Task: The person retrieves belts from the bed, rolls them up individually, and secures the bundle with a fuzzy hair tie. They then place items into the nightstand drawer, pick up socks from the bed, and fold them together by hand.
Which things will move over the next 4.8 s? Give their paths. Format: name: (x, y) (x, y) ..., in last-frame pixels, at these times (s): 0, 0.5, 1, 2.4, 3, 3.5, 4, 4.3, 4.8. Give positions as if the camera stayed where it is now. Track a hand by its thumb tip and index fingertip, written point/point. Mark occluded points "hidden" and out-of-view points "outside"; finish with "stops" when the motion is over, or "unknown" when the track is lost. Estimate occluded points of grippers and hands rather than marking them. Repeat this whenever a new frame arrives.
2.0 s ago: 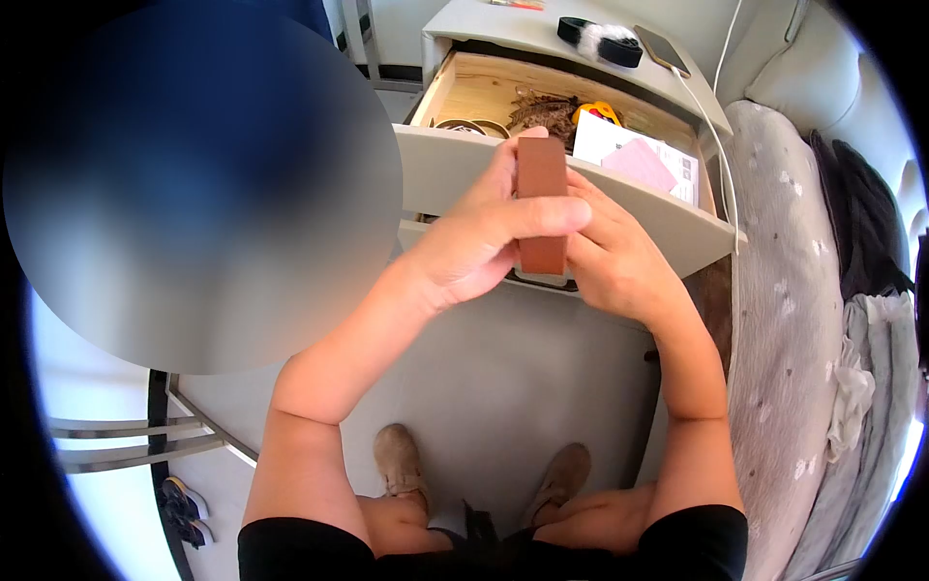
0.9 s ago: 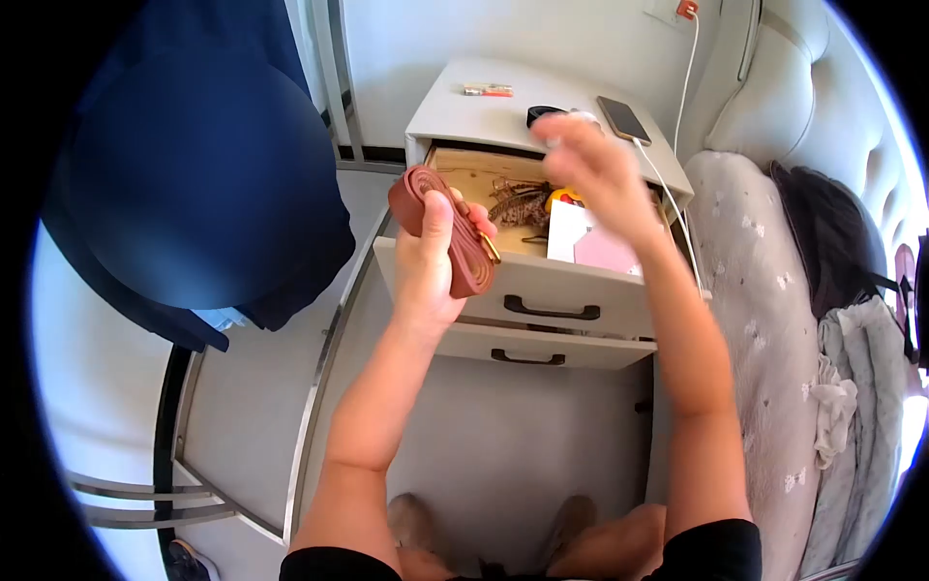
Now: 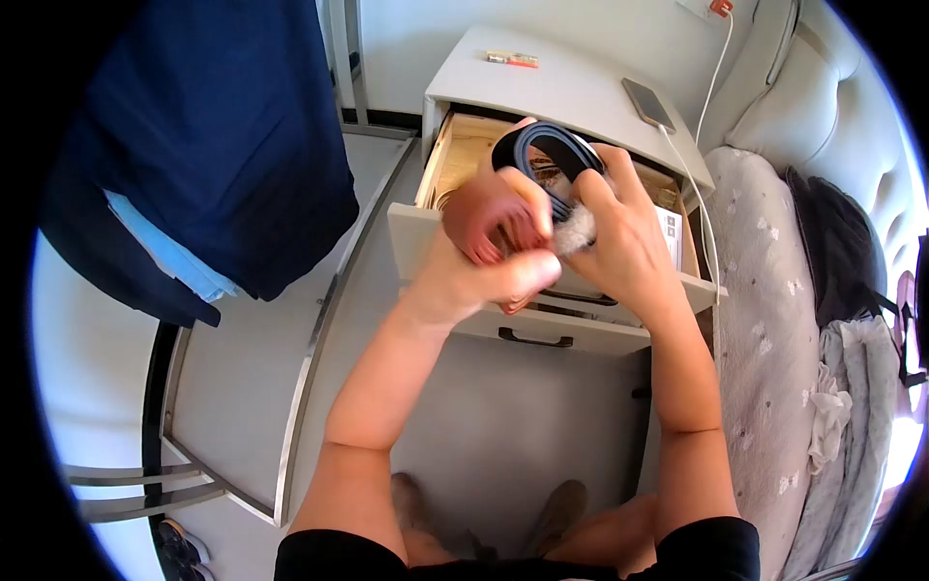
brown leather belt: (491, 229) (503, 251) (511, 285) (373, 395) (440, 346) (466, 340) (412, 300) (475, 340) (541, 335)
black belt with silver buckle: (549, 163) (556, 211) (585, 260) (462, 266) (502, 255) (466, 269) (448, 263) (501, 281) (542, 279)
white fuzzy hair tie: (575, 229) (584, 262) (586, 351) (618, 283) (588, 288) (521, 304) (568, 330) (570, 319) (584, 317)
left hand: (551, 269)/(535, 234) (551, 242)/(540, 218) (544, 263)/(541, 240) (473, 436)/(446, 389) (511, 327)/(452, 234) (534, 348)/(506, 234) (483, 309)/(456, 209) (526, 349)/(514, 263) (562, 349)/(534, 231)
right hand: (561, 234)/(577, 196) (572, 302)/(608, 256) (585, 409)/(636, 378) (590, 288)/(569, 227) (532, 311)/(565, 231) (515, 344)/(526, 326) (578, 360)/(553, 338) (581, 348)/(594, 336) (546, 384)/(577, 271)

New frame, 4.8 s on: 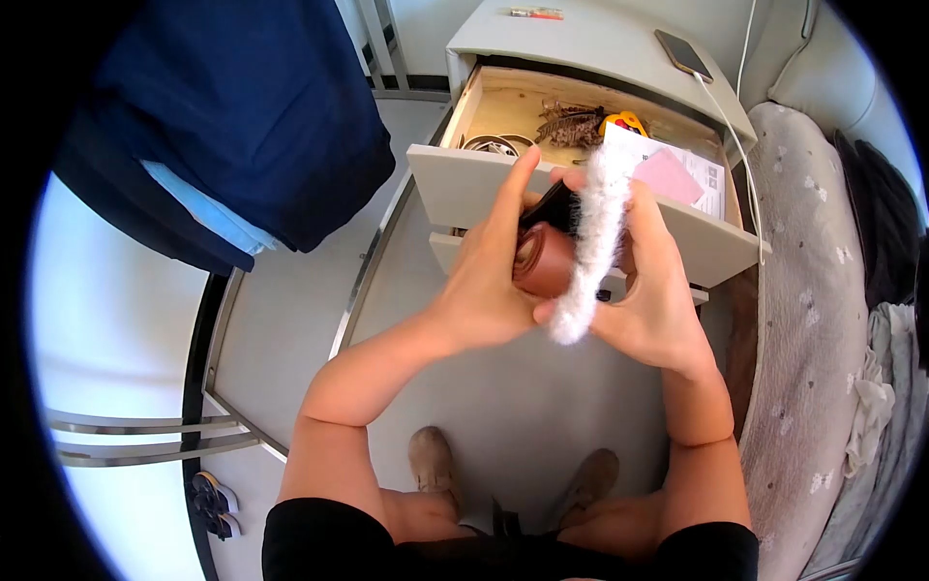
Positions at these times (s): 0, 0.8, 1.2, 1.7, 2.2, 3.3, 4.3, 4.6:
brown leather belt: (546, 261) (559, 218) (555, 257) (371, 193) (318, 161) (434, 197) (413, 201) (446, 246)
black belt with silver buckle: (553, 208) (568, 165) (554, 194) (435, 162) (361, 122) (516, 177) (506, 196) (522, 244)
white fuzzy hair tie: (594, 244) (505, 228) (503, 260) (395, 159) (335, 128) (462, 246) (464, 237) (472, 304)
white belt: (496, 147) (496, 147) (496, 147) (496, 147) (488, 156) (591, 127) (612, 140) (732, 120)
left hand: (570, 279)/(535, 152) (577, 265)/(552, 155) (552, 351)/(538, 181) (295, 191)/(432, 127) (270, 146)/(350, 108) (454, 136)/(526, 163) (395, 153)/(566, 182) (547, 187)/(576, 243)
right hand: (543, 310)/(575, 185) (506, 274)/(592, 128) (509, 287)/(559, 155) (529, 110)/(528, 90) (493, 159)/(496, 134) (572, 122)/(544, 76) (695, 92)/(658, 94) (800, 143)/(750, 120)

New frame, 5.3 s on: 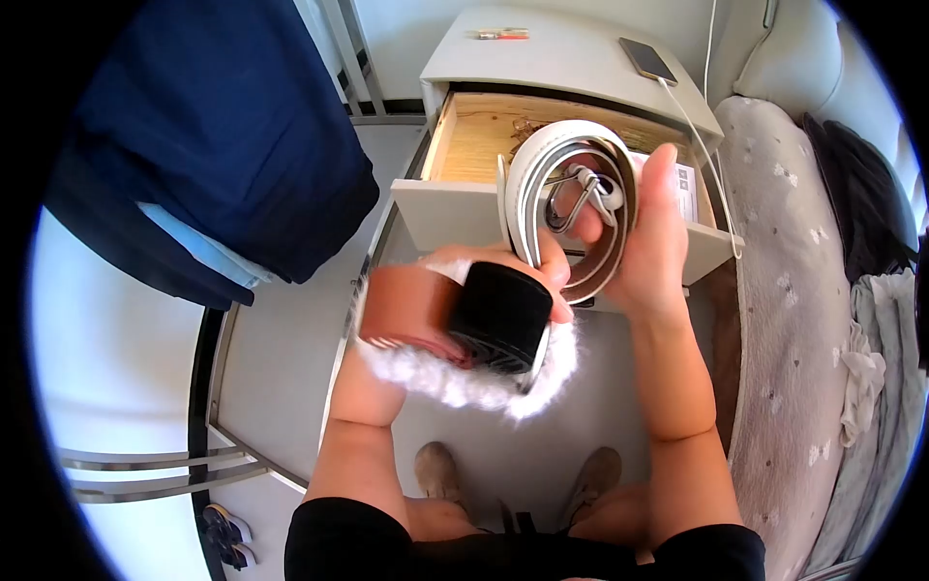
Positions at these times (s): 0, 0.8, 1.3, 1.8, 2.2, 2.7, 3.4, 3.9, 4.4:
brown leather belt: (412, 311) (504, 244) (550, 84) (554, 39) (565, 74) stops
black belt with silver buckle: (501, 315) (563, 236) (579, 59) (587, 53) (592, 38) (597, 20) (597, 20) (580, 27) (595, 29)
white fuzzy hair tie: (467, 382) (535, 221) (548, 58) (567, 37) (560, 40) (553, 43) (554, 41) (546, 58) (563, 23)
white belt: (568, 206) (667, 156) (644, 68) (606, 33) (574, 17) (574, 25) (573, 35) (571, 50) (590, 41)
left hand: (500, 350)/(552, 293) (489, 246)/(559, 183) (560, 67)/(566, 40) (562, 46)/(550, 22) (554, 42)/(542, 46) (546, 50)/(559, 44) (553, 40)/(559, 34) (566, 45)/(566, 42) (597, 55)/(564, 38)
right hand: (643, 146)/(556, 151) (636, 139)/(624, 114) (601, 94)/(610, 78) (586, 43)/(613, 51) (575, 24)/(586, 22) (565, 51)/(577, 42) (564, 43)/(569, 37) (602, 25)/(603, 19) (615, 41)/(625, 31)

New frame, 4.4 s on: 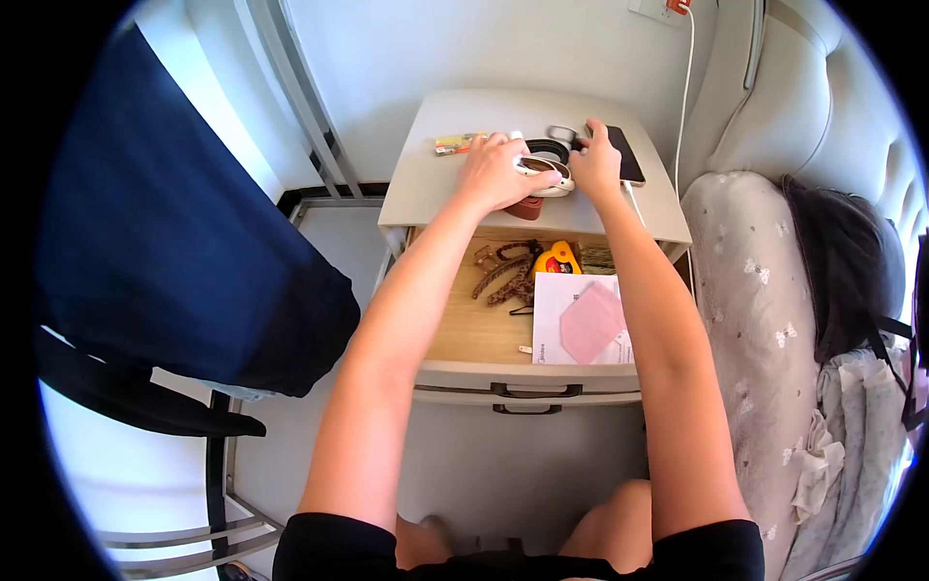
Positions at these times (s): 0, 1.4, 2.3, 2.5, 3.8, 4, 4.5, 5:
brown leather belt: (525, 206) (469, 235) (511, 317) hidden hidden hidden (496, 326) (577, 322)
black belt with silver buckle: (552, 150) (538, 304) (555, 377) (563, 365) (611, 400) (611, 365) (580, 361) (626, 357)
white fuzzy hair tie: (517, 142) (520, 334) (549, 373) (568, 386) (561, 407) (560, 393) (518, 390) (604, 419)
white belt: (544, 174) (481, 288) (499, 323) (502, 318) (528, 374) (533, 358) (526, 362) (597, 385)
left hand: (554, 183)/(520, 158) (537, 430)/(457, 265) (510, 428)/(513, 444) (533, 434)/(520, 440) (584, 512)/(517, 411) (600, 484)/(527, 425) (552, 430)/(481, 345) (566, 396)/(551, 359)
right hand: (576, 148)/(588, 129) (535, 417)/(558, 303) (520, 427)/(535, 351) (530, 431)/(563, 345) (615, 464)/(579, 380) (636, 413)/(631, 350) (577, 407)/(610, 319) (629, 383)/(620, 338)

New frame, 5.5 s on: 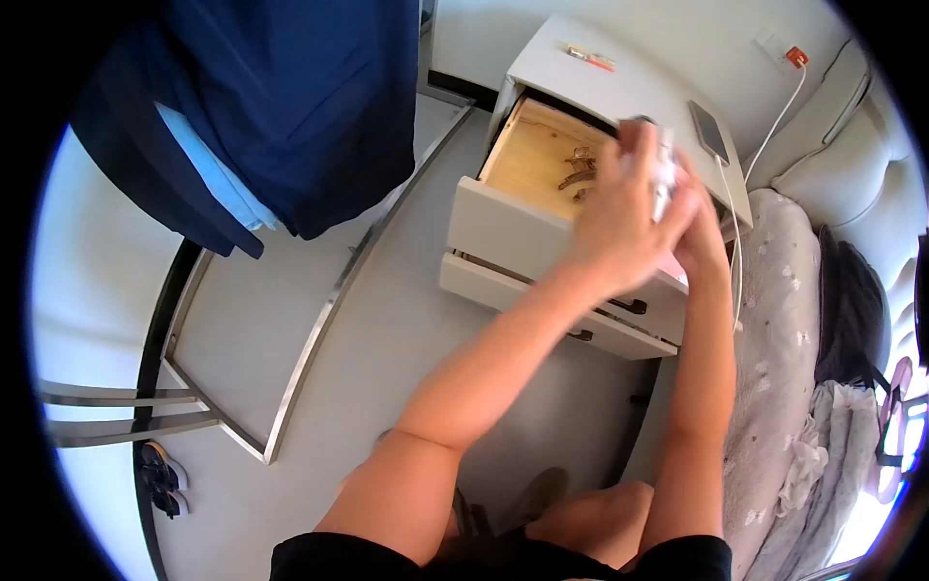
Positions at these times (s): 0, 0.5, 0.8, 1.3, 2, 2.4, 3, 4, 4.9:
brown leather belt: (609, 193) (515, 187) hidden hidden hidden hidden hidden hidden hidden
black belt with silver buckle: (643, 125) (511, 171) (501, 180) (566, 199) (566, 199) (566, 199) (566, 199) hidden hidden
white fuzzy hair tie: (663, 174) (557, 192) (557, 192) (557, 192) (557, 192) (557, 192) (557, 192) hidden hidden
white belt: (662, 154) (552, 195) (522, 192) (561, 201) (561, 201) (561, 201) (561, 201) hidden hidden
nightstand drawer with black handle: (573, 240) (573, 240) (573, 240) (573, 240) (573, 240) (573, 240) (621, 237) (698, 270) (698, 270)
white patterned sock: hidden hidden hidden hidden hidden hidden (826, 465) (639, 292) (639, 217)
white patterned sock: hidden hidden hidden hidden hidden hidden (840, 474) (712, 271) (734, 304)
left hand: (677, 192)/(633, 127) (483, 100)/(474, 87) (510, 107)/(507, 93) (546, 133)/(541, 117) (706, 354)/(726, 344) (694, 379)/(717, 364) (604, 316)/(643, 284) (677, 255)/(675, 254) (648, 164)/(650, 187)
right hand: (669, 171)/(663, 146) (532, 178)/(527, 149) (521, 210)/(506, 161) (614, 201)/(608, 176) (784, 536)/(792, 529) (813, 466)/(839, 440) (856, 465)/(855, 450) (718, 247)/(722, 201) (784, 283)/(760, 268)

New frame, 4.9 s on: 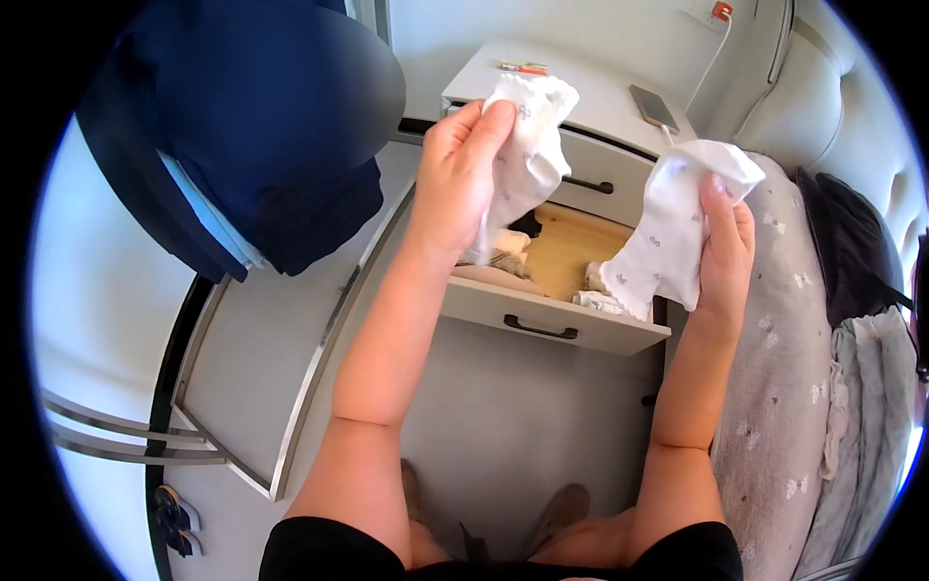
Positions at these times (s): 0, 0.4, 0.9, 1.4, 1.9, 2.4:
white patterned sock: (523, 153) (529, 194) (550, 221) (553, 153) (545, 223) (522, 163)
white patterned sock: (672, 221) (634, 241) (611, 245) (604, 220) (669, 156) (577, 196)
left hand: (506, 100)/(529, 126) (512, 126)/(522, 82) (544, 142)/(531, 130) (571, 149)/(582, 162) (539, 159)/(555, 171) (576, 180)/(582, 163)
right hand: (717, 178)/(686, 174) (670, 191)/(627, 191) (670, 187)/(624, 165) (659, 168)/(617, 169) (677, 178)/(665, 160) (630, 187)/(619, 182)

